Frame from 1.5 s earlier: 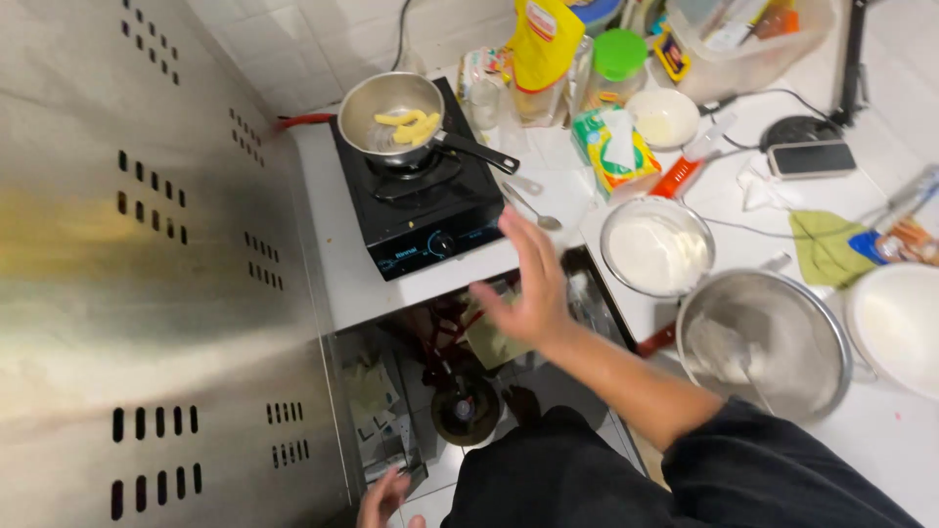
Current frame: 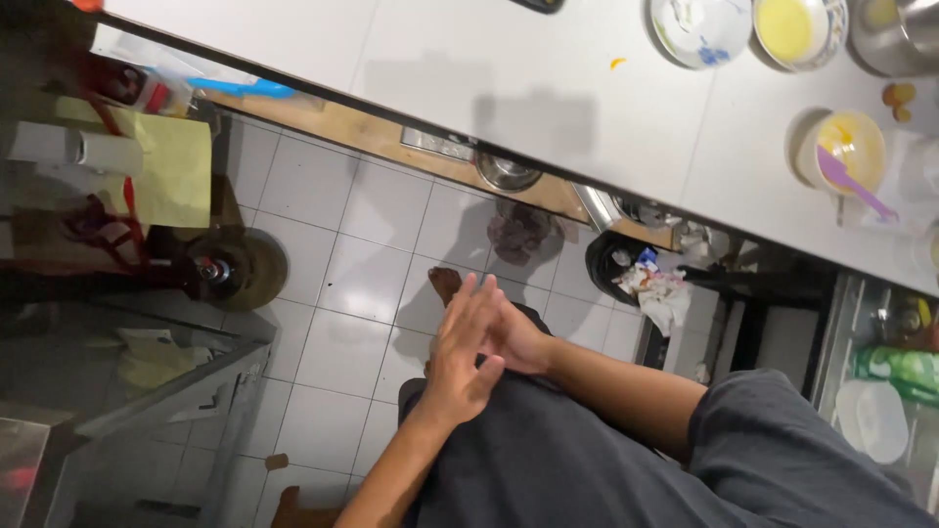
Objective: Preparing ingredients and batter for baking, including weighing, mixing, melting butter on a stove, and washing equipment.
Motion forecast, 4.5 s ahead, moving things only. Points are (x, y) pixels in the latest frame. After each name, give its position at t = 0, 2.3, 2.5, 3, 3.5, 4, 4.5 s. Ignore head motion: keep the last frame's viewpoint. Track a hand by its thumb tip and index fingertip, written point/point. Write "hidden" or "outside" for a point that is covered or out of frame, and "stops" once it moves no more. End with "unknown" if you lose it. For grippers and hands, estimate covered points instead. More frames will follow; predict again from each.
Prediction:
small white bowl with blue motifs: hidden outside (801, 226) outside outside (849, 522) outside
right hand: (487, 280)/(443, 298) (818, 55)/(815, 39) (819, 274)/(819, 258) outside outside outside outside

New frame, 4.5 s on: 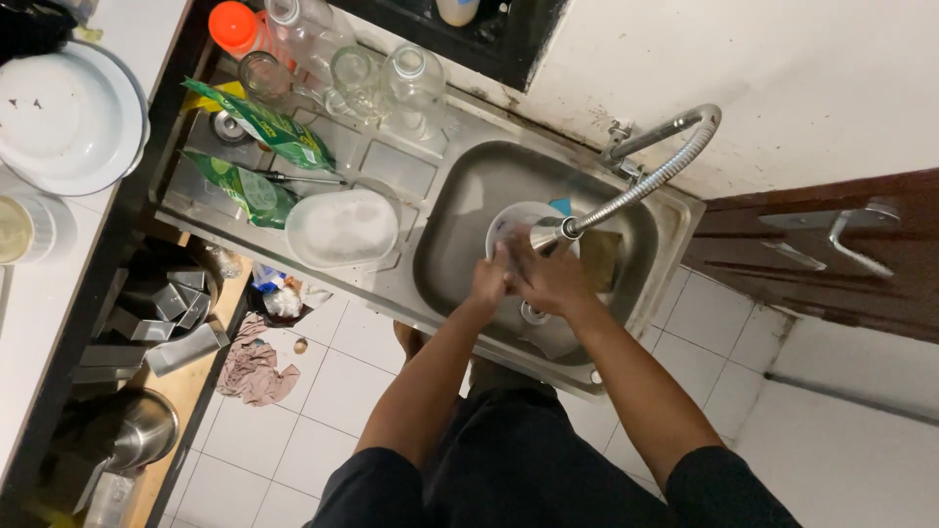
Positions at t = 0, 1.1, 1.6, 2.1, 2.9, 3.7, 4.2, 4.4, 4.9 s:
small white bowl with blue motifs: (521, 235) (508, 247) (503, 256) (497, 263) (503, 252) (492, 256) (498, 260) (510, 257) (498, 254)
left hand: (498, 244)/(508, 263) (484, 246)/(503, 270) (475, 246)/(488, 263) (484, 255)/(481, 237) (473, 236)/(473, 231) (459, 243)/(462, 238) (460, 248)/(468, 245) (466, 247)/(479, 244) (465, 246)/(476, 235)
right hand: (505, 283)/(511, 243) (504, 289)/(511, 262) (516, 307)/(521, 261) (530, 230)/(487, 230) (509, 302)/(508, 266) (510, 277)/(499, 253) (502, 295)/(503, 278) (488, 282)/(490, 290) (508, 293)/(511, 275)

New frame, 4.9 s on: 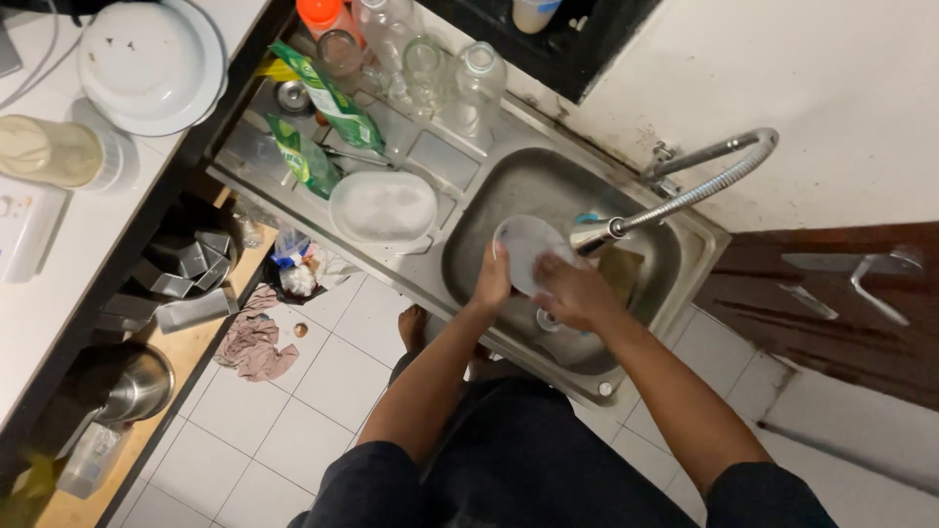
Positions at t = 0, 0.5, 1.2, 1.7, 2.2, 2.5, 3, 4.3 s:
small white bowl with blue motifs: (530, 254) (544, 258) (522, 257) (530, 243) (557, 235) (549, 247) (562, 311) (341, 349)
left hand: (505, 239)/(511, 233) (522, 252)/(511, 239) (497, 236)/(489, 236) (518, 270)/(501, 246) (546, 251)/(524, 262) (537, 272)/(527, 267) (544, 292)/(562, 321) outside
right hand: (533, 294)/(536, 278) (555, 237)/(516, 236) (519, 302)/(528, 277) (654, 235)/(685, 204) (651, 219)/(680, 188) (688, 190)/(668, 206) (563, 291)/(595, 304) (309, 355)/(328, 320)

